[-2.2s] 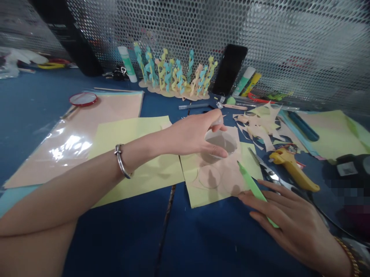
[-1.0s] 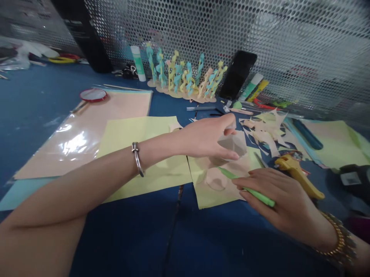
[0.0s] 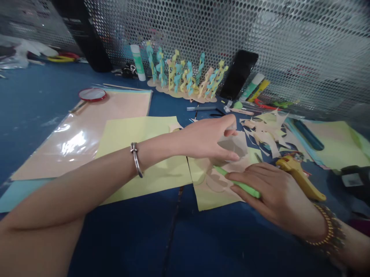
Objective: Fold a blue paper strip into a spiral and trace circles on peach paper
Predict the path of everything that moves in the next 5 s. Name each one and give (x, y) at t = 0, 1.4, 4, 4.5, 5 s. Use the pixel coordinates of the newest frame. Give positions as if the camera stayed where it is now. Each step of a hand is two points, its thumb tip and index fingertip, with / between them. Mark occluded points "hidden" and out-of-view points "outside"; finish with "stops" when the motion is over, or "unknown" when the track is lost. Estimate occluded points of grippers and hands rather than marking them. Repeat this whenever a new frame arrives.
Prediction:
green pen: (236, 181) (254, 140) hidden hidden hidden
right hand: (235, 188)/(227, 178) (245, 141)/(243, 144) unknown

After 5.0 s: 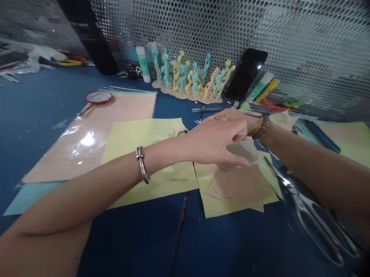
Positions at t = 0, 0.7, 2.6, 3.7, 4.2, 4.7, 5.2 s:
small translucent plastic cup: (240, 153) (242, 153) (245, 121) (265, 167) (263, 166) (264, 170) (258, 172)
green pen: hidden (253, 132) (265, 194) (304, 180) (294, 180) (294, 181) (287, 187)
peach paper with traced circles: (236, 178) (236, 178) (228, 167) (223, 178) stops
left hand: (251, 164)/(238, 146) (253, 165)/(238, 145) (249, 123)/(238, 104) (269, 174)/(255, 157) (270, 177)/(251, 154) (274, 182)/(253, 156) (272, 186)/(251, 157)

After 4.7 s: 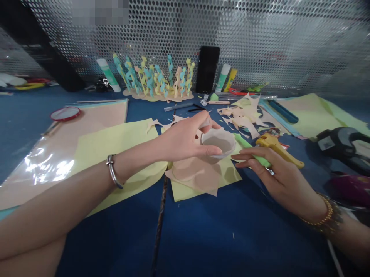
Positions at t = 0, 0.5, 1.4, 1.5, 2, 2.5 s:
green pen: (251, 151) (248, 158) (279, 166) (272, 175) (216, 180) (228, 177)
left hand: (226, 153)/(208, 135) (224, 157)/(207, 137) (223, 156)/(205, 136) (224, 156)/(205, 136) (224, 161)/(216, 133) (224, 158)/(212, 135)
right hand: (248, 163)/(240, 153) (243, 168)/(235, 161) (281, 164)/(268, 159) (275, 170)/(264, 168) (217, 190)/(208, 180) (227, 185)/(220, 176)

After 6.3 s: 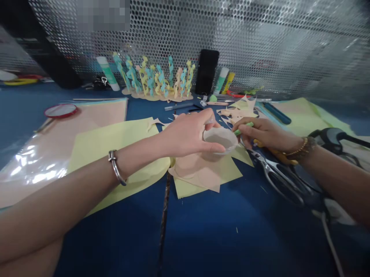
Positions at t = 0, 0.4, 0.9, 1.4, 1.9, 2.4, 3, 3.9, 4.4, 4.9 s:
small translucent plastic cup: (219, 143) (219, 144) (220, 142) (206, 104) (198, 102) (205, 121) (205, 131) (203, 133) stops
green pen: (239, 131) (247, 150) (264, 164) (235, 175) (228, 184) (238, 199) (240, 199) (241, 197) (240, 184) (239, 169)
peach paper with traced circles: (201, 163) (201, 163) (201, 163) (198, 155) (199, 158) (205, 172) (207, 174) (207, 175) (205, 175) (202, 175)
left hand: (229, 152)/(209, 132) (228, 151)/(212, 133) (229, 151)/(209, 133) (217, 99)/(187, 86) (204, 99)/(179, 84) (210, 118)/(188, 105) (216, 136)/(198, 119) (210, 139)/(201, 123) (210, 139)/(198, 123) (210, 139)/(195, 122)
right hand: (237, 127)/(231, 133) (247, 153)/(239, 148) (268, 174)/(258, 166) (245, 196)/(232, 196) (235, 209)/(226, 207) (244, 227)/(239, 221) (248, 226)/(241, 222) (245, 226)/(237, 220) unknown

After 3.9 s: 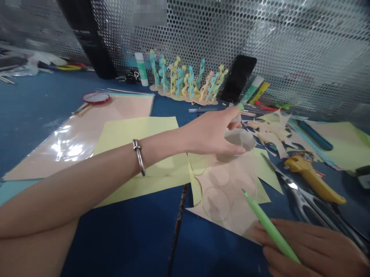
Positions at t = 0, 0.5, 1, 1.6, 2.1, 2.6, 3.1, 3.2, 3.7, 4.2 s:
green pen: (270, 227) (275, 214) (281, 197) (229, 170) (249, 171) (258, 154) (261, 140) (258, 136) (221, 108) hidden

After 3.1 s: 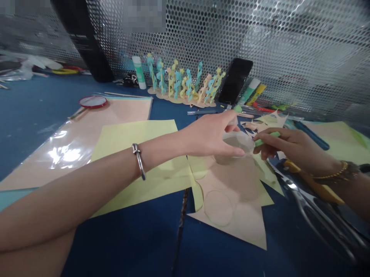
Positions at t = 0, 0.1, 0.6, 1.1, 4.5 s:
green pen: (260, 142) (258, 138) (220, 110) hidden (303, 137)
right hand: (260, 137)/(254, 143) (257, 133)/(251, 140) (217, 122)/(221, 124) (221, 131)/(219, 131) (306, 140)/(287, 138)

